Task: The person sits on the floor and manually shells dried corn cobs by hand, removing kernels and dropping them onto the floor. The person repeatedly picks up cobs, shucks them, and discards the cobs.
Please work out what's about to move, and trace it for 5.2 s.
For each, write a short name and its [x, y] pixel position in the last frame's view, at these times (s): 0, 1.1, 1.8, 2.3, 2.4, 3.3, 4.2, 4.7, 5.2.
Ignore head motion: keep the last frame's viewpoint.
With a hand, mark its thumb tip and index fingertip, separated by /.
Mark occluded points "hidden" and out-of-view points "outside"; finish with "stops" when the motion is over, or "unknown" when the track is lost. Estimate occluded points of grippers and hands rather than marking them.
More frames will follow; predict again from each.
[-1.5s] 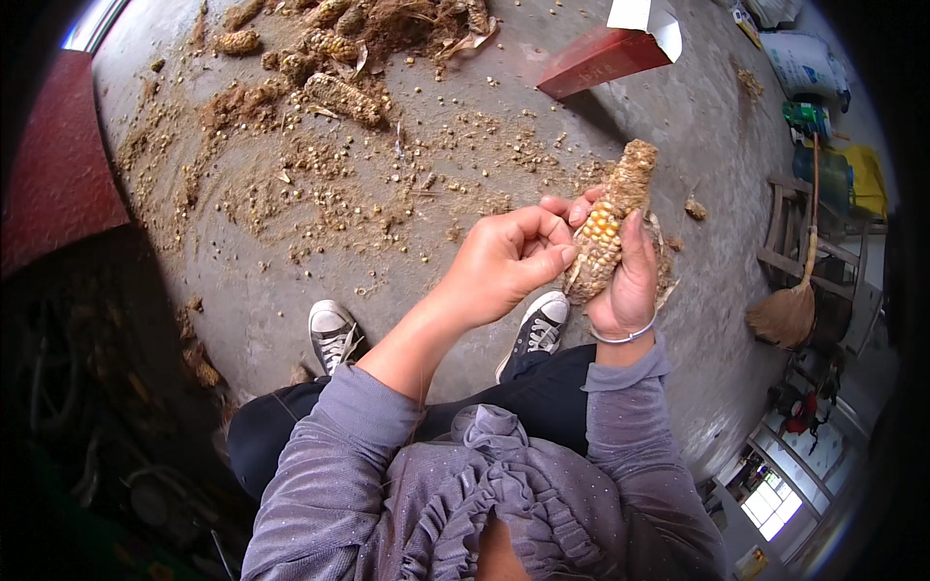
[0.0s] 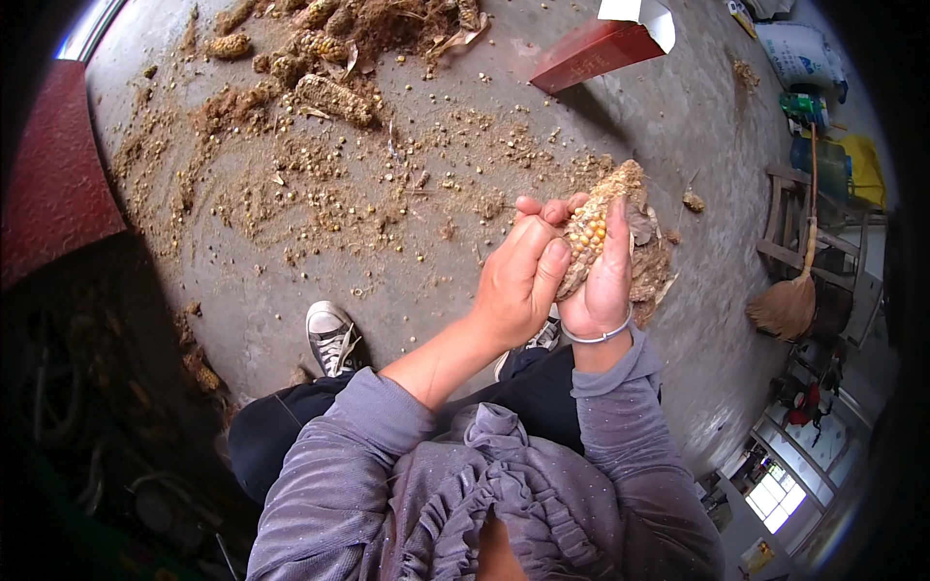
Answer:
dried corn cob: [596, 228] [606, 238] [568, 244] [564, 249] [561, 261] [586, 252] [590, 265] [601, 261] [611, 256]
left hand: [566, 248]/[567, 225] [516, 188]/[558, 209] [543, 216]/[559, 216] [546, 217]/[560, 213] [553, 219]/[561, 219] [576, 256]/[569, 234] [570, 235]/[579, 232] [534, 206]/[569, 218] [557, 218]/[564, 237]
right hand: [625, 202]/[576, 207] [647, 199]/[607, 201] [589, 203]/[553, 201] [594, 205]/[555, 197] [593, 203]/[550, 199] [619, 202]/[594, 213] [640, 198]/[604, 211] [658, 198]/[619, 204] [666, 197]/[629, 205]

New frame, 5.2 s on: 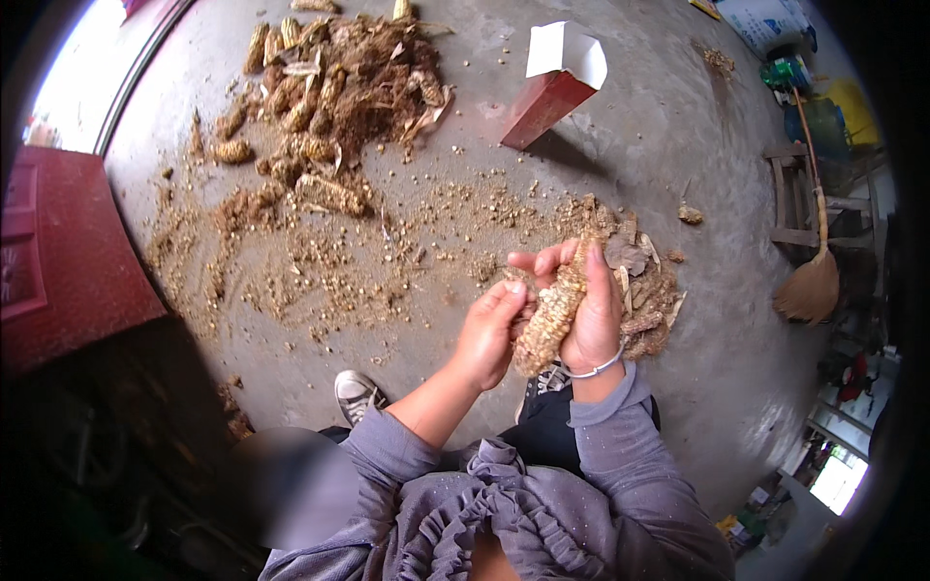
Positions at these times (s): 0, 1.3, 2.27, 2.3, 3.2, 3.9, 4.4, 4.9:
dried corn cob: [554, 312] [485, 282] [423, 357] [426, 358] [445, 362] [424, 352] [433, 355] [426, 348]
left hand: [518, 281]/[529, 296] [424, 301]/[426, 277] [380, 317]/[417, 299] [381, 318]/[418, 302] [404, 317]/[431, 303] [372, 299]/[402, 297] [379, 309]/[405, 302] [371, 298]/[398, 295]
right hand: [600, 245]/[566, 262] [536, 275]/[508, 245] [422, 325]/[413, 319] [426, 322]/[415, 322] [442, 308]/[427, 315] [420, 325]/[406, 315] [436, 312]/[413, 306] [433, 314]/[413, 301]

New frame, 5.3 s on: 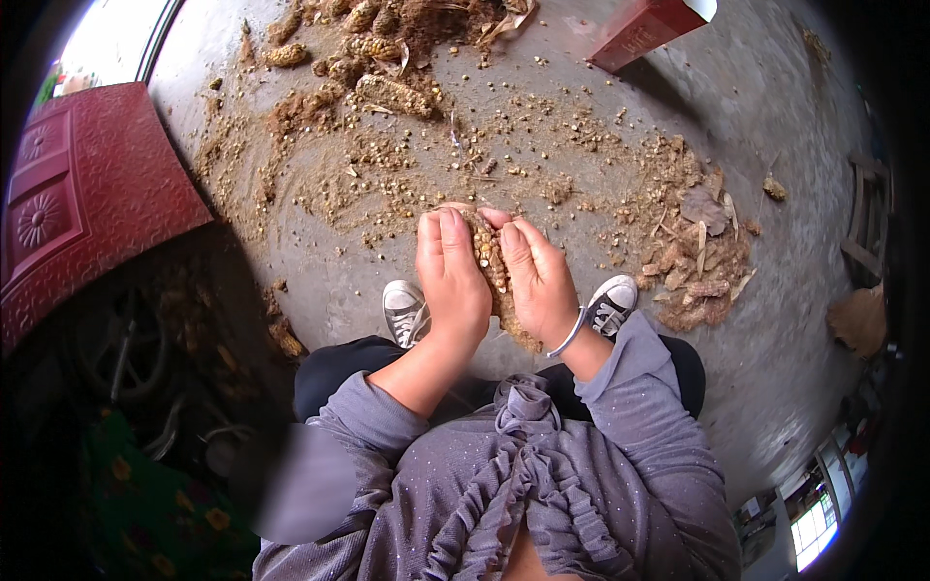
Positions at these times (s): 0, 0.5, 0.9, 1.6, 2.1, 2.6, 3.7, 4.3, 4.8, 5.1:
dried corn cob: [496, 276] [498, 275] [508, 280] [497, 275] [470, 269] [484, 229] [533, 228] [562, 212] [560, 220] [559, 221]
left hand: [445, 213]/[470, 217] [442, 211]/[464, 206] [447, 216]/[480, 210] [439, 205]/[469, 206] [404, 199]/[442, 198] [411, 150]/[454, 145] [502, 167]/[515, 190] [570, 198]/[549, 186] [558, 178]/[543, 184] [532, 169]/[539, 187]
right hand: [503, 230]/[486, 218] [508, 224]/[481, 218] [523, 215]/[490, 209] [503, 230]/[497, 221] [710, 112]/[683, 93] [756, 56]/[679, 36] [553, 224]/[529, 245] [600, 201]/[553, 212] [560, 221]/[559, 203] [587, 212]/[559, 210]

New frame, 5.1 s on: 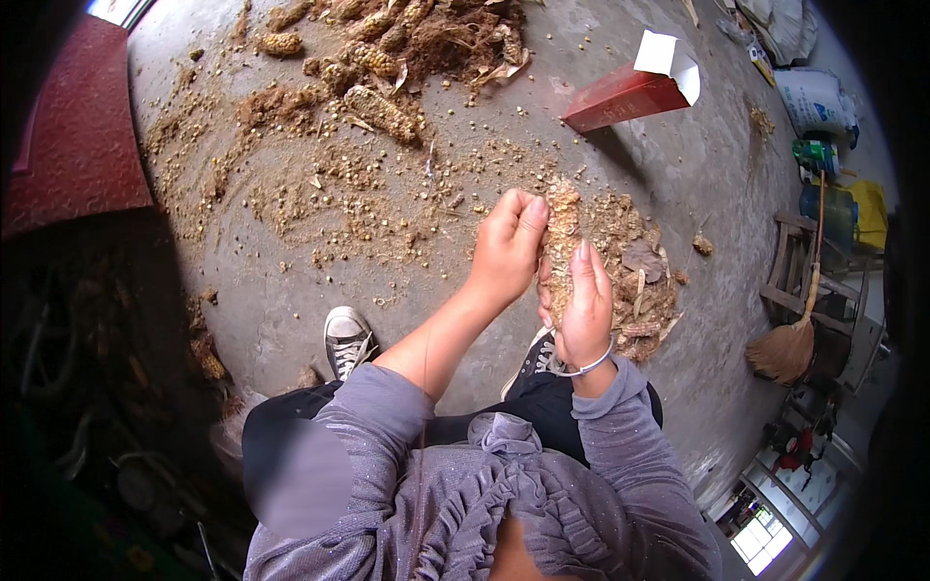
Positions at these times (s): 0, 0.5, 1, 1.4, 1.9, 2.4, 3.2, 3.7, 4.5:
dried corn cob: [561, 251] [553, 256] [585, 242] [621, 235] [617, 239] [708, 293] [669, 302] [669, 302] hidden
pile of stripped cobs and husks: [636, 286] [636, 286] [636, 286] [636, 286] [636, 286] [636, 286] [636, 286] [658, 280] [709, 277]
left hand: [542, 202]/[541, 220] [546, 198]/[524, 219] [526, 188]/[542, 204] [594, 254]/[585, 254] [580, 256]/[589, 239] [548, 236]/[555, 252] [690, 56]/[675, 66] [645, 77]/[639, 75] [781, 323]/[776, 304]
right hand: [585, 246]/[556, 243] [533, 266]/[568, 227] [608, 238]/[572, 230] [631, 231]/[611, 219] [634, 242]/[608, 234] [709, 282]/[701, 279] [561, 257]/[568, 241] [549, 268]/[552, 244] [584, 220]/[587, 199]

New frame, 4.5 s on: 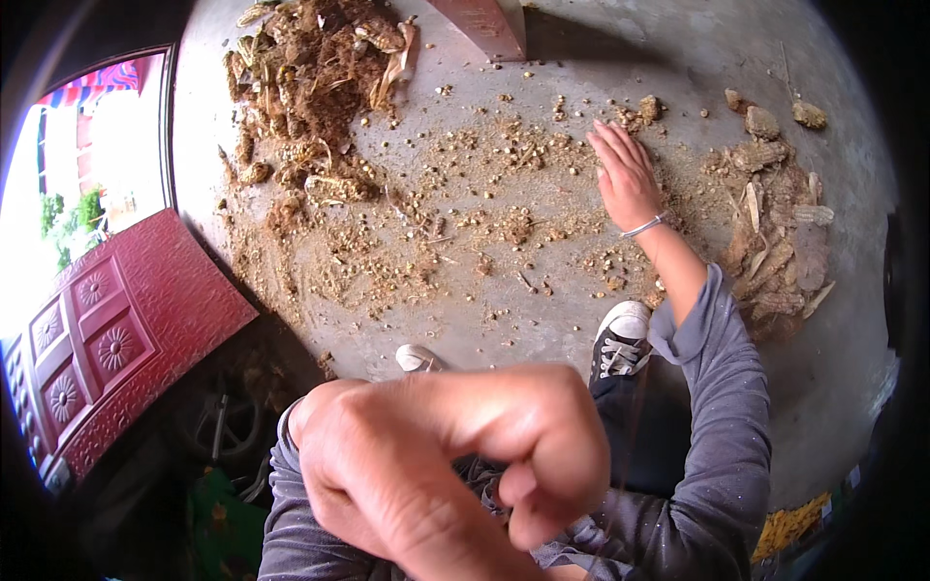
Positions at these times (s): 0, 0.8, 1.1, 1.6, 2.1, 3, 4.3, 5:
pile of stripped cobs and husks: [773, 240] [773, 240] [762, 268] [779, 251] [785, 236] [740, 252] stops
left hand: outside outside outside [344, 287]/[373, 310] [423, 326]/[425, 333] [467, 234]/[465, 228] [472, 224]/[471, 209] [401, 255]/[405, 241]
right hand: [604, 163]/[592, 134] [624, 258]/[620, 242] [679, 253]/[682, 250] [709, 181]/[715, 174] [741, 188]/[744, 168] [554, 241]/[538, 241] [553, 229]/[534, 239] [484, 304]/[474, 296]

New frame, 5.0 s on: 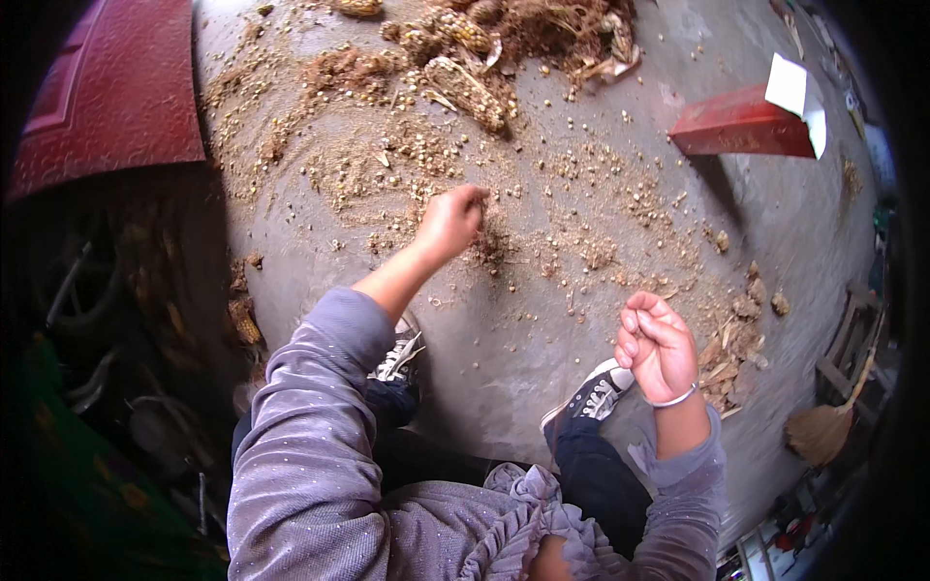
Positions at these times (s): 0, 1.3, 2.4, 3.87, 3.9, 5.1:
left hand: [477, 207]/[486, 196] [577, 267]/[600, 244] [548, 230]/[540, 226] [583, 349]/[584, 337] [597, 346]/[599, 334] [589, 269]/[597, 265]
right hand: [646, 312]/[634, 300] [646, 351]/[633, 337] [598, 340]/[596, 340] [578, 319]/[571, 328] [584, 308]/[576, 319] [613, 359]/[620, 354]

